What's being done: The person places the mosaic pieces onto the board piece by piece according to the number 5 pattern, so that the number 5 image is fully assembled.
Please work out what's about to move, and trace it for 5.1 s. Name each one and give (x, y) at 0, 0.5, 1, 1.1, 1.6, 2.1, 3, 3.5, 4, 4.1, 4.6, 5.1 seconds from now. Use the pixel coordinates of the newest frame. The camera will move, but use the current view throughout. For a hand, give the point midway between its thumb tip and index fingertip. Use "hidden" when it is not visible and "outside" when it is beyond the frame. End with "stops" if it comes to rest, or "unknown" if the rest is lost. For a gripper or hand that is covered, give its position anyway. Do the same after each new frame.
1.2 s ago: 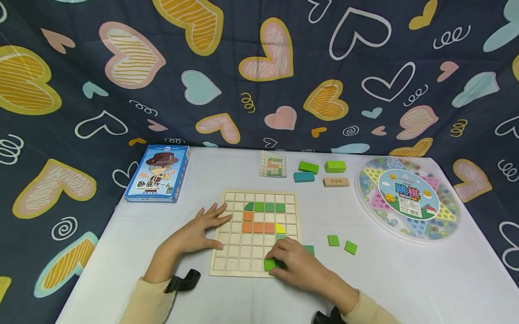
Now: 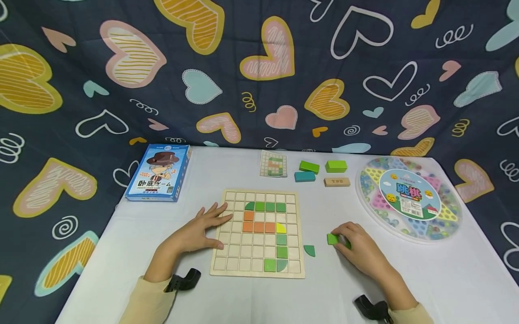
green square mosaic tile: (332, 239) (281, 259) (257, 264) stops
teal quarter-circle mosaic tile: (309, 250) (309, 250) (309, 250) (309, 250) (309, 250) (310, 249) (246, 264) stops
green square mosaic tile: (352, 247) (352, 247) (352, 247) (352, 247) (352, 247) (352, 247) (352, 247) (352, 247) (352, 247) (352, 247) (351, 247) (322, 242)
right hand: (330, 240) (278, 259) (253, 266) (252, 266) (286, 248) (306, 251) (244, 266) (244, 266) (305, 243) (320, 242) (350, 248) (322, 244)

